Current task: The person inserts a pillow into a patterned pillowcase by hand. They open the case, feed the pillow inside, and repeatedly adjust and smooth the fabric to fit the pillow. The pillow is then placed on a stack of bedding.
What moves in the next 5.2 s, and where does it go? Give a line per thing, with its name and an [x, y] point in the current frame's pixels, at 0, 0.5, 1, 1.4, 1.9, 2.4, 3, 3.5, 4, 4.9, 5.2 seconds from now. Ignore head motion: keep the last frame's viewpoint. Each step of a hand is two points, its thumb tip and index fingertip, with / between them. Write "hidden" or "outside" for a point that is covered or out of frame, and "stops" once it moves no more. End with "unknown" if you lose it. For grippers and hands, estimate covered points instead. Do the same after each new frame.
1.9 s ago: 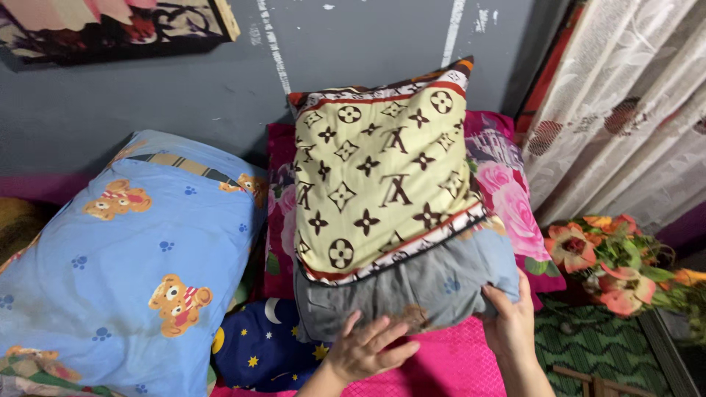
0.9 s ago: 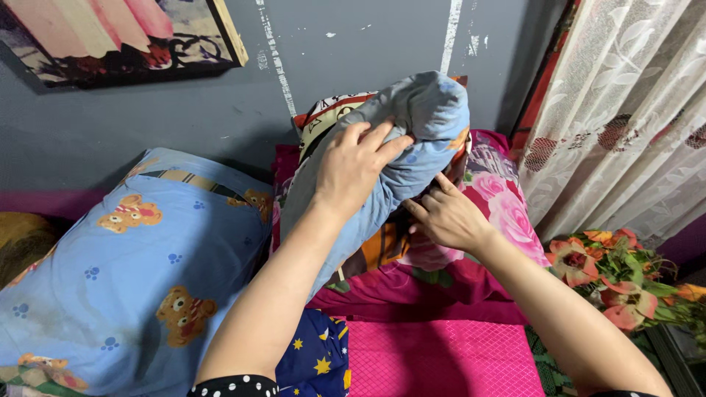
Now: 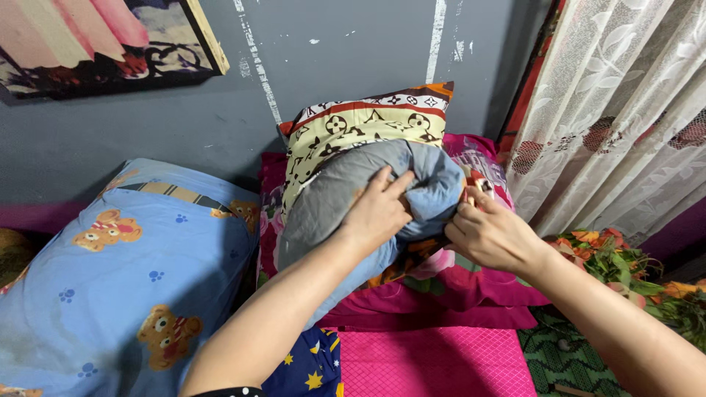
brown and cream monogram pillowcase: [359, 132] [372, 150] [367, 165] [375, 145] [373, 129] [368, 148] [360, 152] [373, 191] [368, 193] [365, 212] [370, 199]
grey-blue inner pillow: [359, 204] [367, 223] [371, 260] [371, 227] [371, 196] [352, 226] [360, 223] [364, 276] [364, 292] [363, 320] [379, 284]
left hand: [397, 220]/[393, 218] [416, 257]/[429, 238] [387, 317]/[408, 292] [367, 253]/[382, 239] [410, 228]/[416, 216] [390, 302]/[388, 288] [311, 311]/[296, 299] [340, 319]/[318, 318] [331, 262]/[329, 265] [325, 299]/[327, 292] [329, 263]/[333, 267]
right hand: [448, 240]/[459, 233] [433, 267]/[439, 243] [465, 290]/[452, 262] [458, 298]/[458, 293] [410, 254]/[402, 242] [395, 247]/[370, 192] [417, 200]/[383, 186] [403, 304]/[374, 289] [429, 266]/[409, 257] [371, 231]/[372, 180] [374, 196]/[382, 159]

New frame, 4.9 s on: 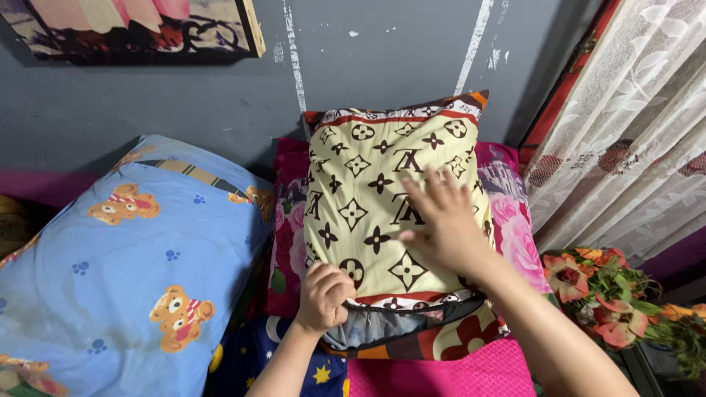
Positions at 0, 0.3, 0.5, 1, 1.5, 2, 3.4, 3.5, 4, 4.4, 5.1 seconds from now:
brown and cream monogram pillowcase: [395, 215] [397, 201] [399, 195] [400, 205] [396, 196] [402, 206] [426, 206] [424, 202] [419, 197] [419, 201] [408, 218]
grey-blue inner pillow: [386, 325] [401, 289] [403, 269] [408, 307] [399, 285] [400, 291] [412, 248] [411, 236] [413, 222] [404, 238] [379, 306]
left hand: [347, 300]/[348, 293] [353, 264]/[357, 268] [360, 240]/[365, 244] [338, 282]/[347, 285] [360, 167]/[330, 144] [354, 173]/[329, 167] [334, 255]/[317, 255] [333, 242]/[309, 240] [313, 191]/[300, 195] [331, 225]/[314, 230] [320, 265]/[322, 262]
right hand: [400, 235]/[406, 183] [399, 198]/[410, 161] [402, 180]/[412, 154] [433, 204]/[433, 170] [422, 178]/[450, 143] [448, 182]/[495, 153] [513, 275]/[522, 272] [513, 262]/[523, 258] [519, 278]/[524, 281] [545, 241]/[541, 257] [460, 315]/[451, 302]

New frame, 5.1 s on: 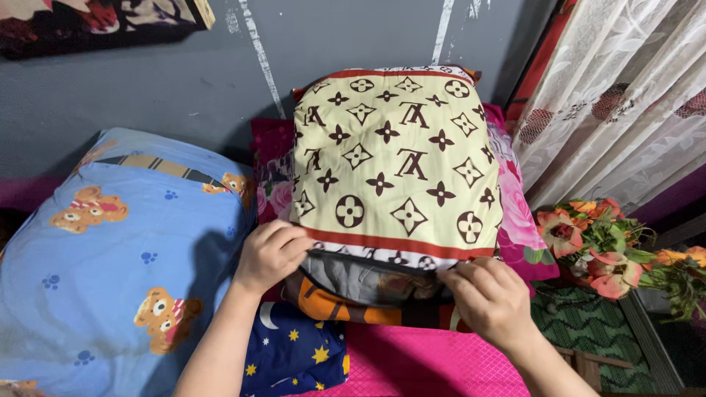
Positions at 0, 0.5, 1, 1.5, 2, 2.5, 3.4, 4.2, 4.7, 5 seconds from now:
brown and cream monogram pillowcase: [392, 187] [389, 191] [394, 183] [393, 183] [400, 187] [397, 192] [387, 190] [392, 175] [391, 197] [390, 169]
grey-blue inner pillow: [370, 282] [395, 291] [433, 287] [426, 281] [416, 283] hidden hidden hidden hidden hidden
left hand: [306, 246]/[307, 244] [337, 263]/[347, 266] [496, 259]/[492, 253] [508, 258]/[508, 255] [498, 260]/[498, 264] [368, 286]/[369, 284] [373, 284]/[371, 238] [391, 232]/[379, 186] [295, 315]/[304, 286] [276, 232]/[289, 214]
right hand: [453, 282]/[442, 270] [500, 284]/[484, 272] [495, 282]/[491, 259] [496, 268]/[482, 262] [499, 264]/[498, 259] [506, 259]/[510, 257] [426, 291]/[450, 233] [397, 234]/[405, 188] [481, 300]/[463, 273] [499, 209]/[509, 192]

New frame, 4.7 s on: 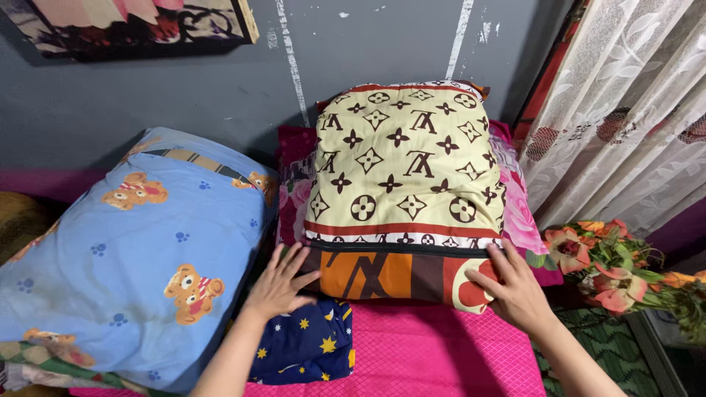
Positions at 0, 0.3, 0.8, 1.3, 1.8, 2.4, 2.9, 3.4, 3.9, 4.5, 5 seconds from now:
brown and cream monogram pillowcase: [406, 193] [408, 161] [423, 34] [400, 156] [393, 204] [392, 196] [387, 190] [388, 199] [391, 195] [388, 193] [393, 203]
left hand: [309, 296]/[320, 267] [302, 212]/[315, 193] outside outside [323, 97]/[309, 92] [282, 62]/[278, 62] [375, 141]/[353, 110] [364, 142]/[350, 122] [385, 251]/[362, 206] [346, 258]/[322, 226] [321, 283]/[305, 283]
right hand: [487, 298]/[470, 269] [506, 205]/[516, 188] unknown

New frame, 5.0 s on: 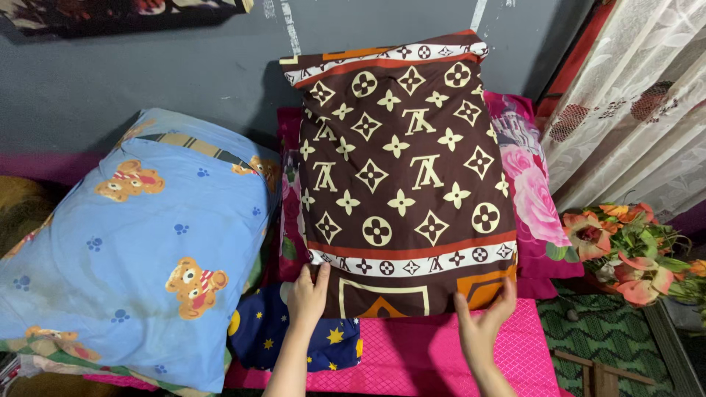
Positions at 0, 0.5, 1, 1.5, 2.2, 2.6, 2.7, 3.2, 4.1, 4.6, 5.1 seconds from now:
brown and cream monogram pillowcase: [403, 182] [413, 193] [445, 179] [454, 177] [431, 115] [421, 169] [416, 160] [414, 175] [417, 166] [412, 161] [414, 156]
left hand: [328, 264]/[313, 264] [346, 288]/[361, 288] [318, 196]/[323, 200] [391, 60]/[367, 57] [258, 48]/[248, 42] [293, 148]/[268, 143] [298, 143]/[286, 141] [279, 163]/[255, 147] [397, 124]/[382, 107] [373, 143]/[373, 136] [347, 254]/[365, 229]
right hand: [458, 300]/[500, 283] [489, 282]/[470, 268] [594, 202]/[571, 194] [552, 264]/[539, 249] [535, 98]/[553, 76] [560, 146]/[563, 142] [553, 143]/[554, 143] [553, 170]/[569, 145] [436, 120]/[450, 93] [459, 161]/[462, 143] [479, 243]/[468, 224]

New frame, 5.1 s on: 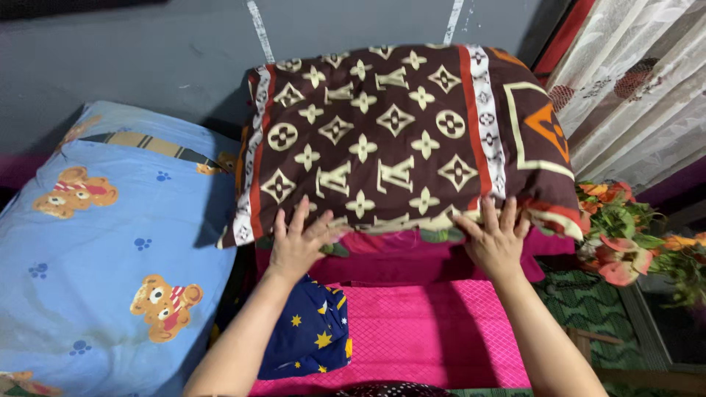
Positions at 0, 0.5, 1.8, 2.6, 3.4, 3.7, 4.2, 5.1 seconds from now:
brown and cream monogram pillowcase: [397, 143] [397, 144] [399, 173] [396, 162] [397, 137] stops
light blue teddy bear pillow: [105, 248] [105, 248] [105, 248] [105, 248] [105, 248] [105, 248] [121, 247] [74, 240]
left hand: [331, 251]/[348, 228] [257, 233]/[262, 210] [261, 75]/[247, 86] [381, 109]/[361, 82] [312, 274]/[301, 248] [191, 267]/[185, 249] [43, 204]/[7, 191] outside
right hand: [466, 232]/[455, 213] [579, 233]/[572, 227] [528, 71]/[537, 81] [421, 92]/[439, 58] [355, 271]/[351, 238] [278, 296]/[271, 258] [219, 229]/[229, 226] [156, 275]/[193, 217]

